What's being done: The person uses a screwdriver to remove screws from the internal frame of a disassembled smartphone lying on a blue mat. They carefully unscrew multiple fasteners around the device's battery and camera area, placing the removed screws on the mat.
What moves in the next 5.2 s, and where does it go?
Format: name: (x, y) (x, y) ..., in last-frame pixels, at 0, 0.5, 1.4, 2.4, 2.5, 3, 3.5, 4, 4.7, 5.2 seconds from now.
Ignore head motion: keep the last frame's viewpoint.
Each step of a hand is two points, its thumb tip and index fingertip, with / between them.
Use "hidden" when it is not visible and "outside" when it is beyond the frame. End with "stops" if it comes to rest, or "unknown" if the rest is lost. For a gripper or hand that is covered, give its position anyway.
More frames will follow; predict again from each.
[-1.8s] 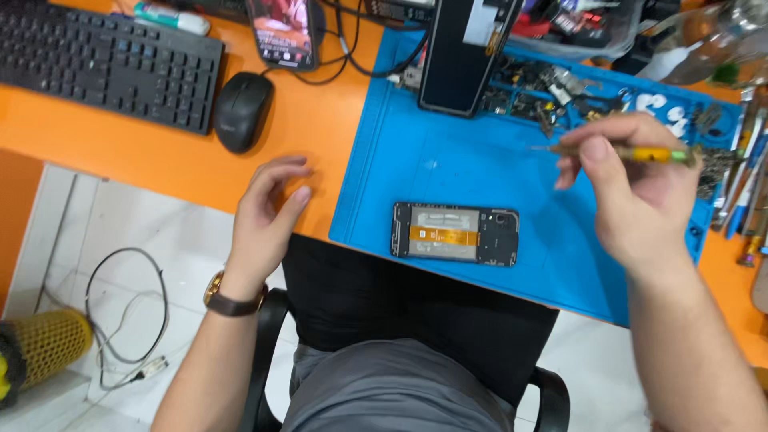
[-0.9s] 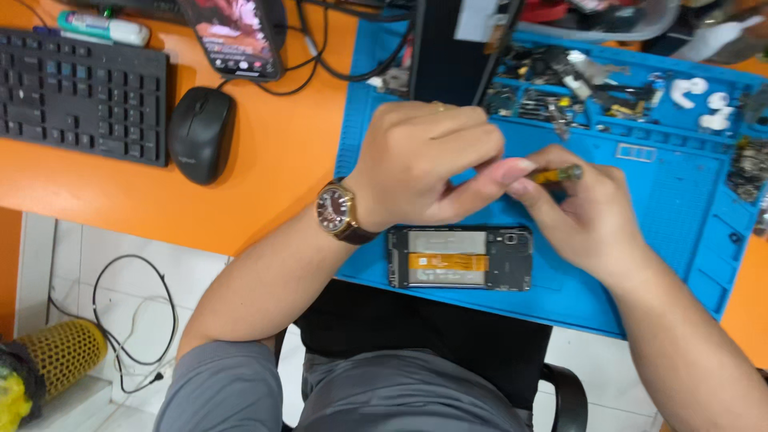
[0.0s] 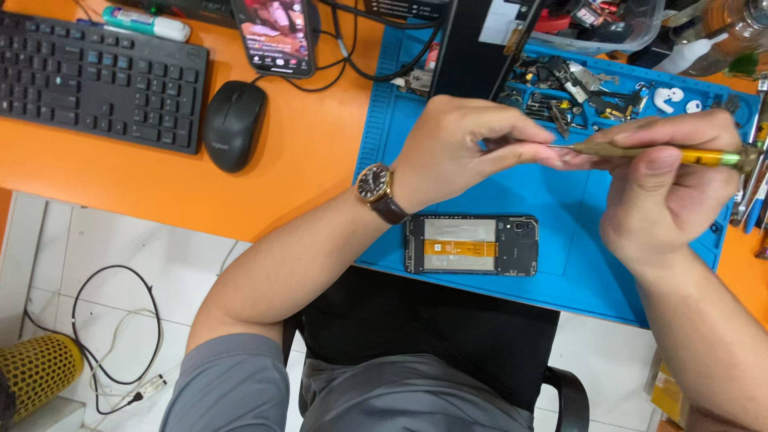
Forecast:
yellow-handled precision screwdriver: (658, 155) (701, 154) (660, 195) (647, 192) (647, 190) (643, 181) (641, 182) (633, 174) (649, 147) (632, 153)
left hand: (547, 166)/(551, 143) (610, 153)/(567, 145) (567, 159)/(539, 154) (563, 167)/(535, 155) (562, 164)/(534, 155) (558, 163)/(532, 151) (561, 163)/(529, 152) (558, 160)/(524, 149) (488, 173)/(467, 159) (463, 175)/(426, 153)
right hand: (651, 154)/(631, 133) (719, 156)/(681, 139) (687, 218)/(657, 195) (679, 215)/(642, 189) (676, 209)/(638, 187) (665, 198)/(629, 175) (661, 200)/(626, 175) (627, 179)/(611, 157) (631, 137)/(621, 130) (610, 141)/(599, 140)

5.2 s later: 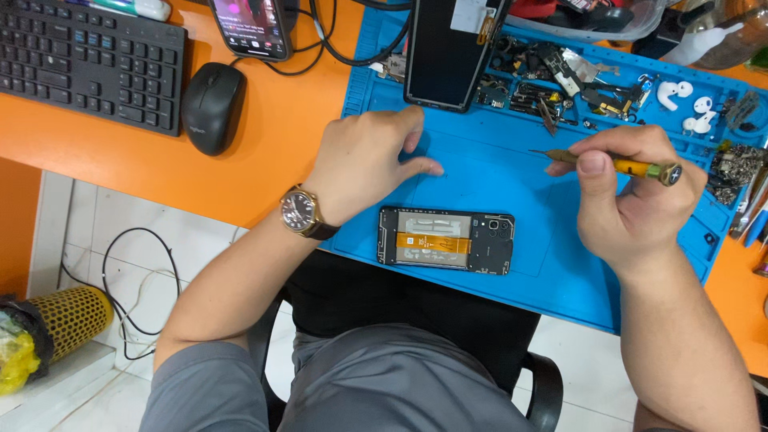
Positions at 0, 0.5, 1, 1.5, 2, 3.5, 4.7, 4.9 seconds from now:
yellow-handled precision screwdriver: (610, 164) (599, 165) (599, 158) (559, 179) (627, 175) (522, 268) (514, 266) (511, 271)
left hand: (443, 173)/(405, 149) (455, 196)/(400, 170) (441, 208)/(413, 191) (443, 262)/(449, 228) (443, 254)/(449, 216) (464, 273)/(461, 235) (464, 271)/(461, 241) (460, 272)/(454, 252)
right hand: (586, 152)/(579, 148) (577, 155)/(573, 151) (566, 154)/(573, 141) (524, 181)/(530, 171) (596, 174)/(593, 152) (508, 261)/(521, 249) (502, 253)/(507, 249) (500, 261)/(501, 256)

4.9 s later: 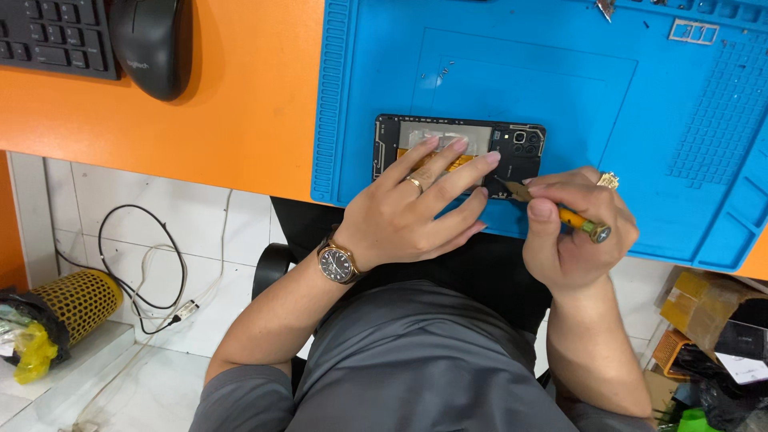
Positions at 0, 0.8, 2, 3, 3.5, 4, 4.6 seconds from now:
yellow-handled precision screwdriver: (554, 209) (555, 175) hidden hidden hidden hidden (545, 196)
left hand: (490, 216)/(480, 193) (480, 218)/(474, 192) (474, 197)/(467, 184) (492, 199)/(472, 177) (492, 200)/(473, 169) (489, 186)/(479, 177) (474, 156)/(475, 171)
right hand: (542, 197)/(539, 192) (511, 184)/(535, 142) (502, 198)/(545, 197) (509, 216)/(505, 183) (514, 216)/(501, 176) (499, 221)/(504, 183) (528, 211)/(533, 191)

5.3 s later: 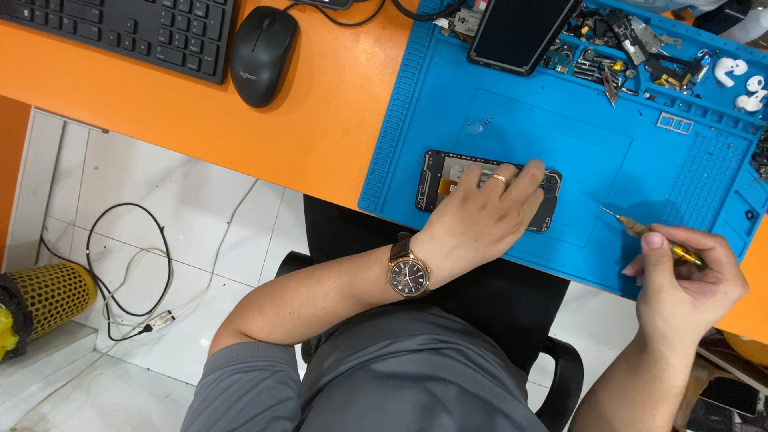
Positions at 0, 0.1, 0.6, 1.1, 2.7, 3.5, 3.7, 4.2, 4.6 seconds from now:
yellow-handled precision screwdriver: (658, 239) (656, 234) (654, 238) (652, 238) (646, 241) (648, 242) (646, 241) (656, 252) (653, 278)
left hand: (530, 203)/(533, 190) (524, 196)/(529, 190) (522, 189)/(523, 192) (518, 182)/(519, 189) outside outside outside (378, 51)/outside (456, 225)/(455, 182)
right hand: (650, 230)/(655, 231) (650, 224)/(656, 227) (646, 227)/(652, 230) (644, 228)/(652, 228) (639, 231)/(647, 228) (641, 232)/(648, 230) (637, 232)/(647, 231) (646, 237)/(671, 233) (628, 262)/(661, 253)

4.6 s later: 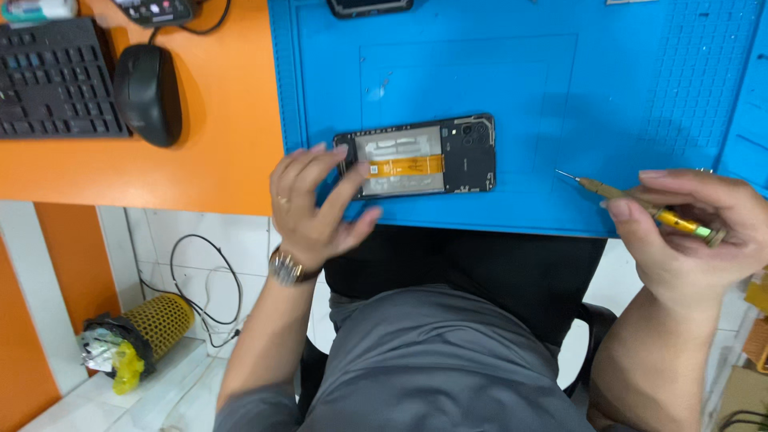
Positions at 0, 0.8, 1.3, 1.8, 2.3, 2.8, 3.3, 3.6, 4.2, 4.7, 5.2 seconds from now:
yellow-handled precision screwdriver: (643, 208) (650, 189) (674, 166) (613, 168) (611, 167) (600, 160) (588, 160) (581, 161) stops
left hand: (380, 211)/(363, 165) (170, 23)/outside (345, 193)/(298, 127) (390, 195)/(377, 163) (388, 188)/(370, 148) (384, 188)/(364, 149) (384, 185)/(368, 149) stops
right hand: (610, 195)/(649, 174) (628, 165)/(631, 166) (643, 170)/(656, 134) (611, 168)/(608, 150) (604, 175)/(614, 148) (588, 162)/(604, 145) (573, 160)/(590, 143) (566, 158)/(580, 142) (564, 157)/(577, 144) stops

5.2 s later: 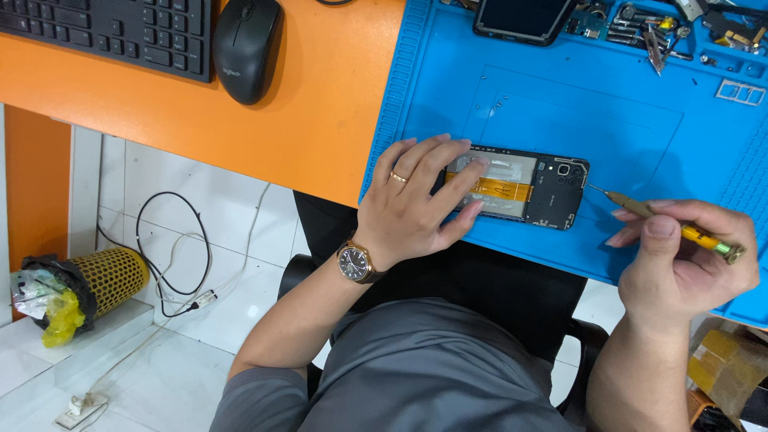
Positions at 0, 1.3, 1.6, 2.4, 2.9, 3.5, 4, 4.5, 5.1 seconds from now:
yellow-handled precision screwdriver: (670, 223) (663, 221) (660, 219) (611, 123) (571, 130) (552, 209) (552, 210) (553, 212) (547, 210)
left hand: (483, 204)/(479, 164) (483, 202)/(482, 162) (482, 203)/(481, 163) (484, 204)/(479, 165) (471, 189)/(464, 156) (478, 197)/(471, 184) (480, 192)/(481, 189) stops
right hand: (657, 213)/(669, 209) (648, 211)/(657, 205) (646, 209)/(656, 206) (590, 115)/(588, 107) (556, 126)/(554, 118) (552, 207)/(543, 192) (554, 209)/(537, 200) stops

